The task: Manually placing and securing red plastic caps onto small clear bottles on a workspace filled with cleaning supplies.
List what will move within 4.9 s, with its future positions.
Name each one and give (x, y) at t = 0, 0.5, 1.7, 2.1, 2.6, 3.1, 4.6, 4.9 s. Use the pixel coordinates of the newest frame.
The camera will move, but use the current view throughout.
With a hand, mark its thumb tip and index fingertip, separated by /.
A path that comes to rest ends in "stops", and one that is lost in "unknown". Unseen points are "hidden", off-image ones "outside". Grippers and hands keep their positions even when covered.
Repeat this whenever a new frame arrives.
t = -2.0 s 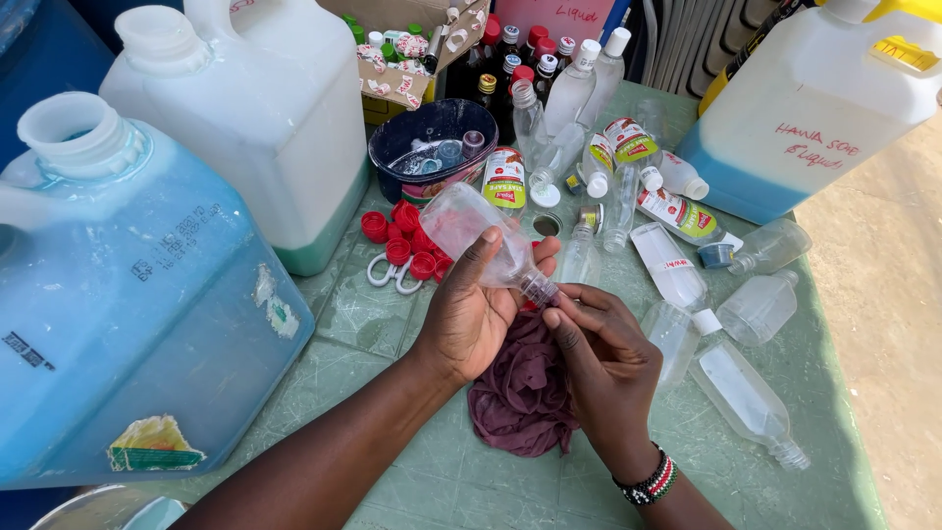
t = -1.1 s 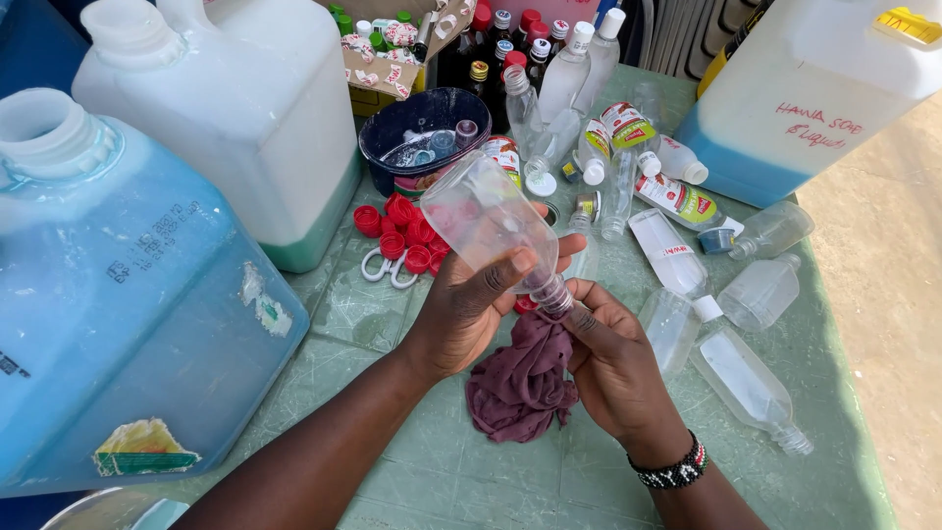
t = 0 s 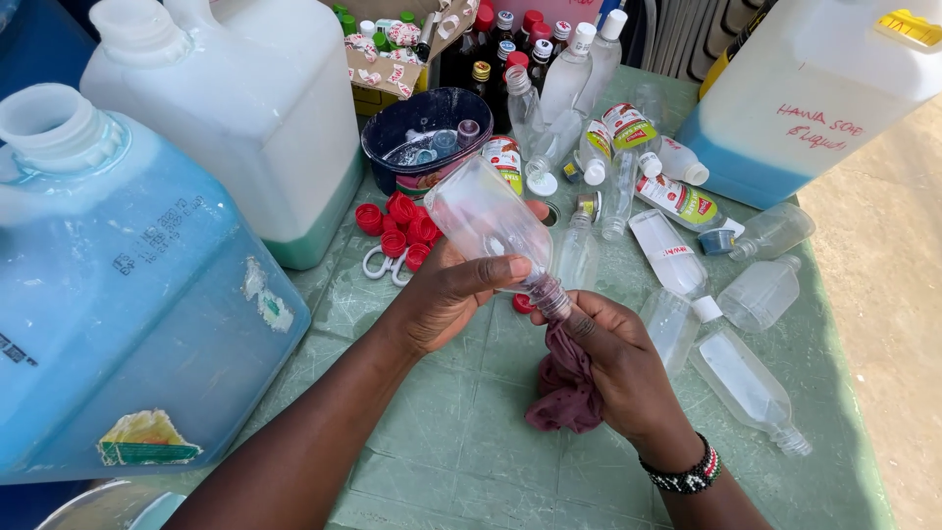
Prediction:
clear flat plastic bottle: (493, 230) (526, 220) (605, 308) (620, 306) (613, 305) (629, 302) stops
maroon cloth rag: (565, 383) (544, 368) (549, 407) (549, 407) (549, 407) (549, 407) (538, 368) (536, 346)
frosted flat plastic bottle: (761, 293) (761, 293) (761, 293) (761, 293) (761, 293) (770, 277) (828, 240) (710, 255)
left hand: (518, 266)/(537, 213) (511, 246)/(533, 221) (589, 333)/(585, 287) (566, 367)/(555, 358) (546, 338)/(566, 276) (554, 332)/(558, 298) (543, 298)/(526, 310) (518, 275)/(519, 282)
right hand: (559, 303)/(532, 323) (569, 308)/(556, 321) (584, 283)/(621, 258) (598, 275)/(670, 258) (638, 269)/(642, 258) (702, 289)/(728, 289) (804, 259)/(837, 237) (744, 270)/(765, 232)

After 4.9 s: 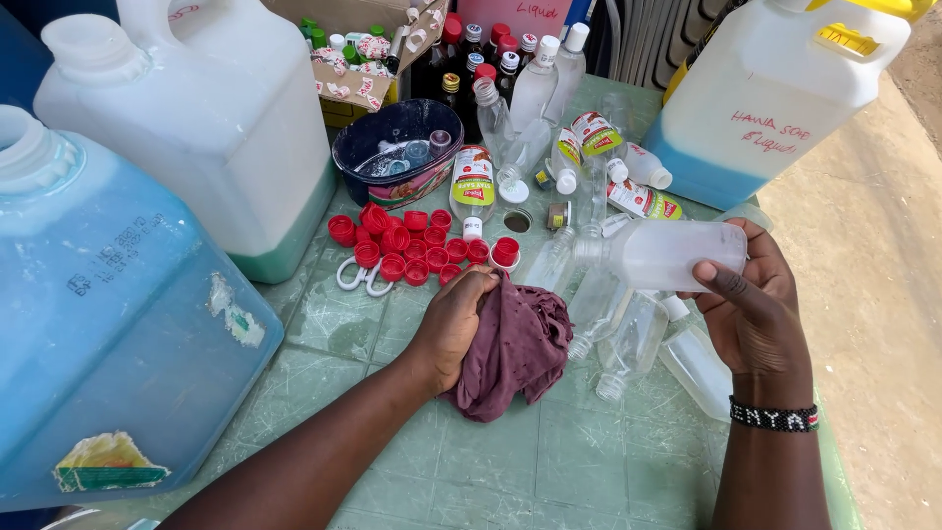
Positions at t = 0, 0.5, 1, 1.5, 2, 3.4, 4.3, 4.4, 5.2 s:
maroon cloth rag: (511, 349) (536, 382) (531, 402) (525, 406) (516, 404) (495, 368) (526, 346) (521, 344) (511, 357)
frosted flat plastic bottle: (670, 255) (619, 282) (580, 306) (562, 297) (492, 273) (460, 256) (438, 220) (458, 235) (471, 245)
left hand: (492, 280)/(493, 287) (529, 315)/(533, 319) (557, 334)/(558, 334) (563, 359)/(548, 265) (537, 274)/(507, 248) (441, 233)/(475, 234) (442, 210)/(437, 186) (480, 227)/(465, 202) (505, 254)/(481, 213)
right hand: (703, 269)/(722, 232) (645, 287)/(678, 232) (585, 311)/(606, 252) (563, 306)/(595, 252) (532, 357)/(532, 341) (492, 334)/(499, 305) (553, 285)/(561, 270) (560, 282)/(563, 258) (544, 294)/(531, 290)

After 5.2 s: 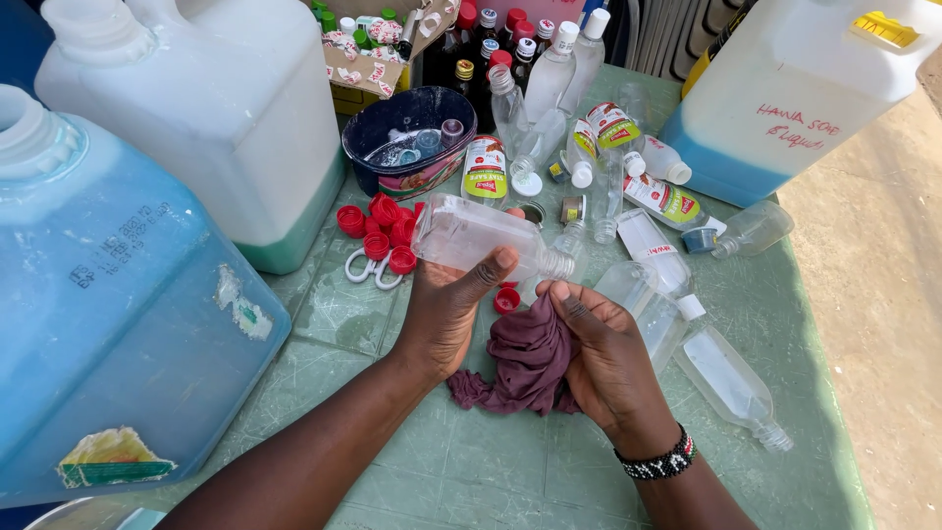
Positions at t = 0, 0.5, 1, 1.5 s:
maroon cloth rag: (524, 358) (519, 349) (542, 344) (516, 369)
frosted flat plastic bottle: (486, 241) (481, 248) (488, 240) (467, 233)
left hand: (520, 250)/(495, 207) (507, 252)/(496, 214) (516, 244)/(500, 208) (489, 225)/(468, 201)
right hand: (557, 292)/(543, 287) (546, 300)/(545, 258) (583, 274)/(567, 249) (516, 330)/(519, 287)

